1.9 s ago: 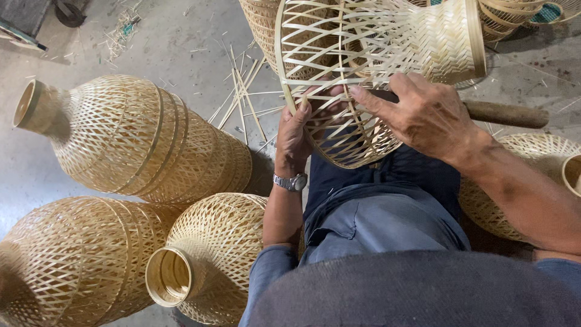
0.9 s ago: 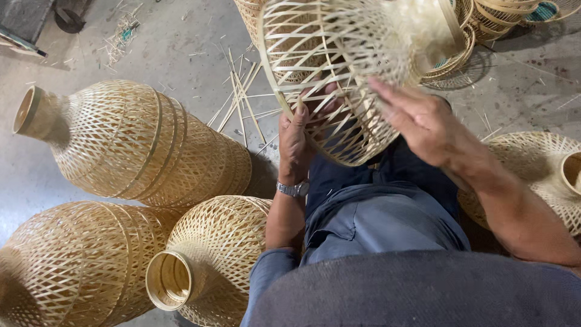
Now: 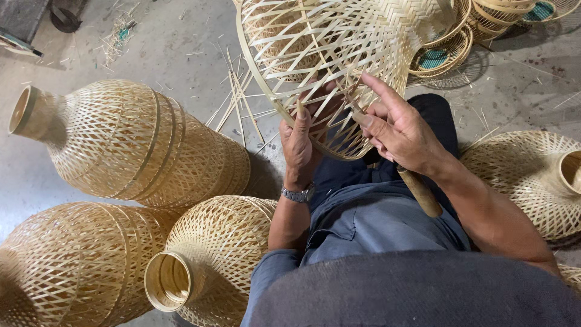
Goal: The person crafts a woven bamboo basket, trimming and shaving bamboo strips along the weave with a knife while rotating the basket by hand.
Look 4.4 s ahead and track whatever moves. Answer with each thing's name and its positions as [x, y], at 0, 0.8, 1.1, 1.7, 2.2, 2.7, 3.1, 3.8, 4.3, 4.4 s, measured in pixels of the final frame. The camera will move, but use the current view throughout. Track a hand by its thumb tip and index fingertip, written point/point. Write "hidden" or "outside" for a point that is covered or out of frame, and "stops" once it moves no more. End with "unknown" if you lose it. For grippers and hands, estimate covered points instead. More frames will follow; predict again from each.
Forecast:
pale woven bamboo basket: [334, 47] [325, 45] [314, 44] [318, 49] [311, 47] [299, 41] [307, 48] [361, 61] [359, 57] [358, 54]
wooden-handled knife: [397, 165] [388, 171] [380, 163] [385, 168] [385, 168] [385, 166] [390, 163] [459, 93] [421, 101] [432, 127]
left hand: [302, 108]/[316, 83] [309, 110]/[318, 85] [309, 111]/[318, 86] [301, 115]/[308, 91] [301, 116]/[308, 89] [312, 119]/[317, 90] [298, 114]/[305, 88] [290, 97]/[309, 76] [300, 87]/[324, 71] [306, 88]/[325, 72]
right hand: [365, 119]/[363, 74] [356, 120]/[357, 85] [354, 108]/[355, 80] [352, 122]/[355, 84] [350, 123]/[349, 88] [354, 120]/[347, 95] [365, 110]/[357, 85] [375, 111]/[369, 72] [380, 98]/[379, 84] [382, 92]/[377, 98]

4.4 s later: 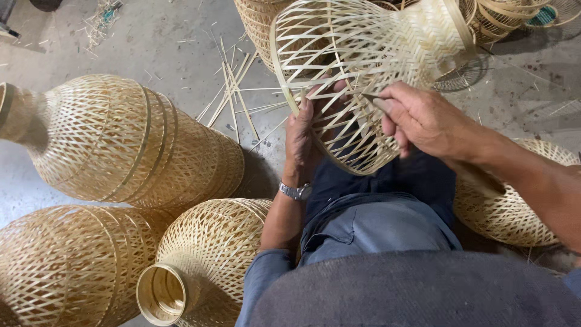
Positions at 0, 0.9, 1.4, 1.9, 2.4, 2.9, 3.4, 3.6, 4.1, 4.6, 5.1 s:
pale woven bamboo basket: [361, 65] [339, 46] [340, 44] [337, 45] [330, 49] [326, 54] [327, 56] [328, 56] [339, 59] [345, 57] [335, 60]
wooden-handled knife: [436, 145] [425, 154] [425, 152] [423, 156] [408, 163] [400, 165] [393, 166] [409, 158] [405, 157] [413, 153] [421, 149]
left hand: [307, 99]/[326, 81] [322, 110]/[335, 82] [322, 109]/[333, 82] [315, 112]/[328, 85] [318, 115]/[329, 87] [322, 119]/[329, 92] [321, 120]/[328, 93] [319, 121]/[328, 95] [321, 125]/[318, 90] [327, 124]/[322, 88] [313, 121]/[308, 84]
right hand: [386, 107]/[380, 112] [382, 112]/[386, 107] [382, 111]/[385, 107] [375, 115]/[380, 107] [374, 115]/[375, 97] [362, 117]/[369, 80] [361, 123]/[364, 91] [366, 119]/[363, 94] [361, 122]/[354, 100] [366, 127]/[355, 102] [397, 101]/[387, 81]

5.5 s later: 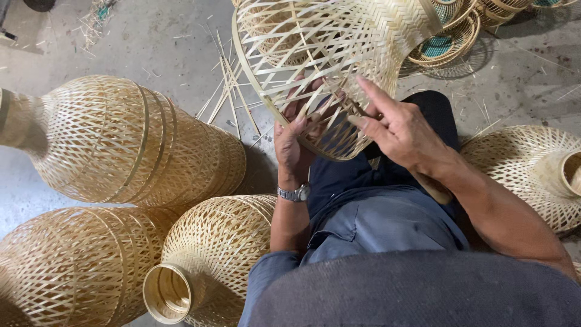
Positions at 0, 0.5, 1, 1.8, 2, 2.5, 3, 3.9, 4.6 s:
pale woven bamboo basket: [329, 53] [329, 51] [317, 56] [310, 59] [305, 61] [321, 65] [322, 62] [326, 62] [359, 66]
wooden-handled knife: [403, 154] [393, 152] [412, 144] [402, 154] [409, 141] [402, 135] [386, 143] hidden hidden
left hand: [304, 120]/[300, 79] [308, 118]/[302, 81] [287, 115]/[287, 82] [267, 98]/[280, 70] [256, 95]/[267, 67] [249, 91]/[261, 65] [259, 97]/[272, 69] [261, 99]/[276, 75] [268, 100]/[284, 79]
right hand: [360, 121]/[358, 81] [349, 117]/[344, 87] [387, 85]/[383, 63] [365, 107]/[359, 109] [366, 100]/[372, 79] [368, 99]/[365, 76] [332, 127]/[335, 101] [350, 85]/[363, 66] outside/[455, 5]

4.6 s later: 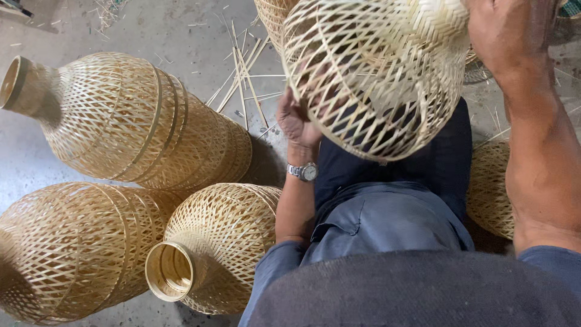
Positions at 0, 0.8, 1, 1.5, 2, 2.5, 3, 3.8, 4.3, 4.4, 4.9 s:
pale woven bamboo basket: [379, 62] [383, 68] [384, 70] [370, 61] [345, 48] [334, 43] [329, 42] [330, 47] stops
wooden-handled knife: hidden hidden hidden [507, 105] [459, 168] [455, 155] [461, 133] [429, 121] [427, 121] [427, 121] [435, 123]
left hand: [284, 91]/[302, 70] [304, 76]/[326, 58] [301, 69]/[324, 53] [280, 65]/[299, 52] [248, 74]/[261, 52] [238, 82]/[248, 59] [229, 86]/[238, 65] [228, 87]/[241, 64] [230, 87]/[245, 62] stops
right hand: outside/[484, 6] outside/[492, 10] [487, 5]/[492, 8] [535, 11]/[514, 46] [495, 103]/[446, 108] [444, 115]/[430, 109] [410, 99]/[429, 57] [372, 143]/[381, 77] [371, 144]/[385, 84] [372, 144]/[386, 85] [378, 148]/[397, 85]

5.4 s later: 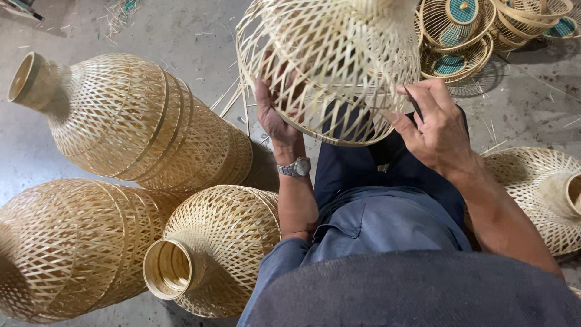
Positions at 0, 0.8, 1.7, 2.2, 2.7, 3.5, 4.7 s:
pale woven bamboo basket: [334, 53] [347, 53] [343, 61] [346, 82] [335, 66] [327, 76] [335, 79]
wooden-handled knife: [436, 141] [400, 137] [404, 158] [415, 162] [410, 162] [400, 163] [389, 183]
left hand: [256, 84]/[268, 60] [291, 93]/[310, 68] [295, 125]/[309, 101] [300, 139]/[317, 102] [325, 141]/[326, 109] [323, 152]/[330, 120] [282, 120]/[296, 95]
right hand: [386, 117]/[402, 88] [360, 122]/[367, 109] [384, 128]/[374, 102] [388, 138]/[382, 112] [402, 137]/[396, 110] [347, 161]/[351, 122] [354, 143]/[351, 108]

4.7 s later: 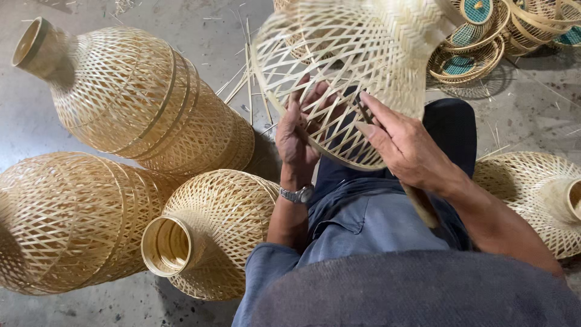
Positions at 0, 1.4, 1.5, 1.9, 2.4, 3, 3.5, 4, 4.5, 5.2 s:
pale woven bamboo basket: [350, 64] [336, 50] [331, 50] [329, 49] [335, 51] [358, 62] [356, 62] [358, 61] [350, 56] [335, 48]
wooden-handled knife: [398, 173] [412, 174] [412, 175] [410, 173] [414, 172] [413, 171] [411, 171] [414, 171] [412, 172] [409, 172]
left hand: [292, 104]/[307, 79] [313, 105]/[304, 65] [313, 105]/[304, 65] [313, 106]/[301, 68] [310, 107]/[299, 68] [304, 102]/[303, 67] [304, 103]/[302, 67] [305, 102]/[302, 67] [307, 103]/[300, 66] [314, 106]/[309, 86]
right hand: [365, 129]/[364, 95] [377, 123]/[366, 96] [378, 122]/[365, 97] [379, 121]/[363, 99] [382, 121]/[365, 100] [379, 123]/[362, 101] [378, 125]/[361, 102] [381, 122]/[363, 101] [379, 124]/[362, 102] [377, 118]/[362, 100]

